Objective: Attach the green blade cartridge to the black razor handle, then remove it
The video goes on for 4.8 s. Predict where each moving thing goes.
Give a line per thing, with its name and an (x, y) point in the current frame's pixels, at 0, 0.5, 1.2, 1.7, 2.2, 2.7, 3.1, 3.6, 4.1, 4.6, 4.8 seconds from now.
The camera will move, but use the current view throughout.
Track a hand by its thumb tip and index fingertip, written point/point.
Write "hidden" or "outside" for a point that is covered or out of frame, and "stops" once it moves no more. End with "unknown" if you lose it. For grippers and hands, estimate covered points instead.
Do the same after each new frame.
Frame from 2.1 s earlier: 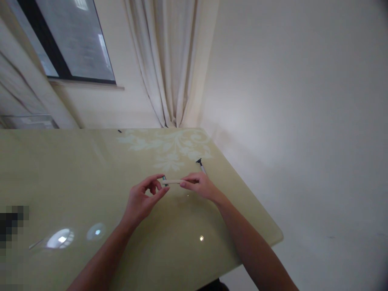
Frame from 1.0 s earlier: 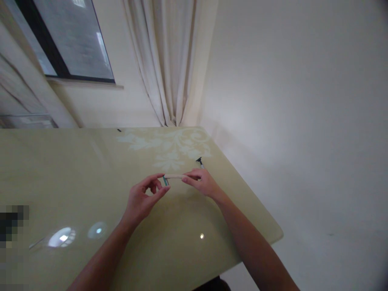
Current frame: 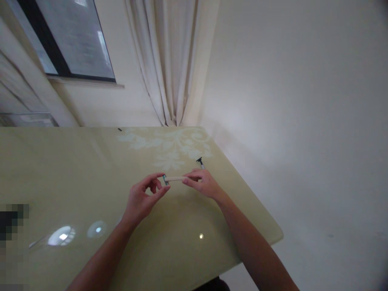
white toothbrush with dark bristles: (179, 179) (179, 178) (180, 180) (203, 155) (214, 160) (214, 165) (215, 165) (218, 167) stops
green blade cartridge: (166, 179) (166, 180) (166, 181) (166, 180) (189, 169) (191, 169) (191, 169) stops
left hand: (167, 185)/(164, 175) (168, 185)/(164, 175) (168, 186)/(165, 176) (166, 183)/(163, 175) (187, 172)/(185, 166) (190, 171)/(187, 165) (189, 171)/(185, 164) (174, 197)/(175, 202) (175, 194)/(165, 205) (191, 173)/(187, 162) (189, 169)/(186, 165)
right hand: (183, 179)/(183, 179) (183, 179)/(182, 179) (183, 180)/(183, 181) (201, 159)/(196, 162) (212, 161)/(209, 162) (213, 167)/(210, 166) (213, 165)/(212, 162) (164, 193)/(161, 192) (168, 185)/(166, 192) (199, 166)/(198, 161) (198, 168)/(198, 163)

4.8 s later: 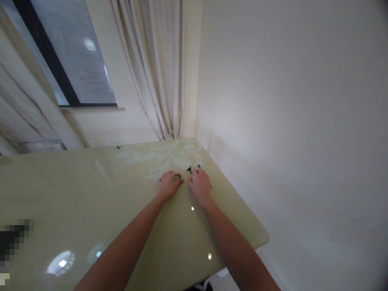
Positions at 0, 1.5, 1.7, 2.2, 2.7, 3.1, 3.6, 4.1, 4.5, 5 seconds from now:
white toothbrush with dark bristles: (200, 167) (200, 167) (200, 167) (200, 167) (198, 174) (144, 181) (146, 184) stops
black and silver razor handle: (191, 171) (136, 184) (138, 183) (138, 189) (138, 189) (139, 189) (139, 189) (138, 190) (143, 182) (159, 182)
green blade cartridge: (180, 177) (119, 191) (119, 191) (118, 191) stops
green blade cartridge: (189, 168) (135, 180) (138, 177) (138, 178) (138, 178) (138, 178) (137, 178) (136, 179) (145, 168) (154, 178)
left hand: (182, 180)/(180, 176) (125, 192)/(126, 188) (125, 192)/(126, 187) (122, 192)/(124, 187) (125, 188)/(123, 184) (142, 196)/(141, 189) (142, 195)/(139, 192) (141, 196)/(137, 204) (142, 193)/(140, 201) (145, 192)/(149, 189)
right hand: (190, 178)/(191, 173) (138, 188)/(138, 185) (139, 188)/(139, 183) (150, 182)/(153, 178) (203, 176)/(200, 175) (155, 185)/(154, 180) (157, 188)/(160, 185) (162, 187)/(165, 194) (160, 181)/(156, 189) (159, 185)/(157, 194)

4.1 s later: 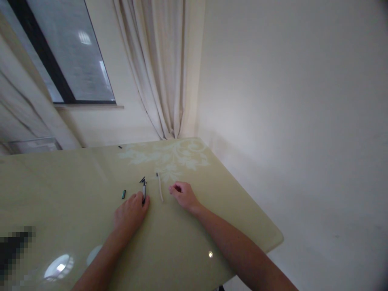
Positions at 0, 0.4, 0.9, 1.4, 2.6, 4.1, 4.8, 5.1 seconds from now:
black and silver razor handle: (144, 191) (150, 182) (168, 183) (167, 197) (181, 175) (191, 177) (171, 195) (171, 195)
green blade cartridge: (124, 194) (124, 194) (124, 194) (124, 194) (124, 194) (124, 193) (159, 203) (158, 203)
green blade cartridge: (142, 179) (152, 168) (163, 179) (160, 197) (167, 188) (187, 175) stops
left hand: (147, 196)/(142, 205) (149, 194)/(147, 202) (154, 193)/(156, 190) (163, 204)/(164, 191) (169, 192)/(167, 181) (125, 195)/(124, 190) (163, 209)/(158, 197) (161, 208)/(158, 197)
right hand: (169, 187)/(172, 194) (168, 182)/(163, 190) (169, 186)/(166, 195) (168, 196)/(173, 208) (184, 170)/(185, 187) (192, 168)/(190, 182) (162, 202)/(161, 206) (160, 207)/(157, 206)

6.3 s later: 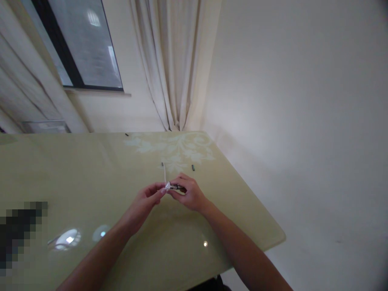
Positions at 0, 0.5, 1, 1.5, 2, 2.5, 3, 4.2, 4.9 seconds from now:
black and silver razor handle: (176, 188) (180, 182) (168, 185) (166, 189) (168, 188) stops
green blade cartridge: (165, 188) (168, 189) (157, 185) (157, 188) (160, 189) stops
left hand: (166, 189)/(168, 185) (169, 196)/(169, 182) (159, 190)/(160, 180) (161, 193)/(161, 182) (163, 197)/(161, 184) (163, 196)/(160, 183) (163, 197)/(159, 183) (163, 195)/(163, 182) (166, 194)/(165, 182)
right hand: (168, 191)/(167, 185) (166, 189)/(168, 191) (170, 185)/(165, 194) (167, 190)/(163, 199) (168, 190)/(163, 199) (168, 191)/(163, 199) (167, 191)/(170, 202) (167, 192)/(168, 198) (167, 191)/(168, 197)

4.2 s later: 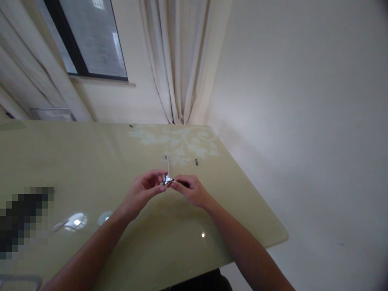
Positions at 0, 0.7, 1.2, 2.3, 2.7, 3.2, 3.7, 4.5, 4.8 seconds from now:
white toothbrush with dark bristles: (168, 167) (168, 167) (168, 167) (165, 166) (210, 160) (218, 156) (187, 165) stops
black and silver razor handle: (173, 180) (174, 181) (204, 157) (206, 158) (207, 161) (207, 165) stops
green blade cartridge: (164, 179) (164, 181) (200, 153) (203, 156) stops
green blade cartridge: (196, 162) (196, 162) (196, 162) (196, 162) (196, 162) (192, 161) (173, 172) (178, 174) (180, 176)
left hand: (167, 188)/(166, 174) (169, 186)/(168, 174) (160, 173)/(160, 180) (162, 175)/(162, 182) (201, 174)/(196, 179) (193, 163)/(191, 160) (175, 176)/(170, 170) (181, 177)/(176, 171) (181, 177)/(177, 174)
right hand: (170, 185)/(171, 190) (170, 183)/(171, 189) (203, 157)/(202, 161) (207, 155)/(204, 160) (209, 150)/(203, 158) (213, 150)/(204, 154) (178, 170)/(177, 175) (179, 172)/(181, 177) (182, 173)/(184, 177)

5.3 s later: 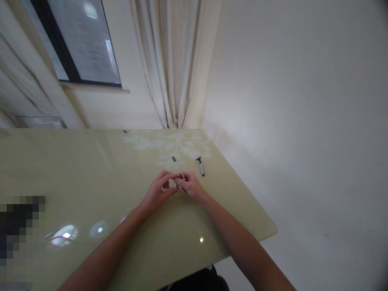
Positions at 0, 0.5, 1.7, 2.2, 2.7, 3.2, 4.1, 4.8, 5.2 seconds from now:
white toothbrush with dark bristles: (180, 170) (176, 177) (176, 176) (175, 179) (176, 177) stops
green blade cartridge: (177, 184) (165, 173) (165, 175) (164, 174) (164, 174) (164, 175) (164, 176) (161, 172) (162, 171)
left hand: (179, 186)/(179, 176) (167, 177)/(167, 168) (167, 179)/(167, 171) (166, 178)/(166, 171) (165, 177)/(166, 170) (166, 178)/(167, 171) (166, 179)/(167, 171) (164, 176)/(163, 168) (163, 175)/(163, 167)

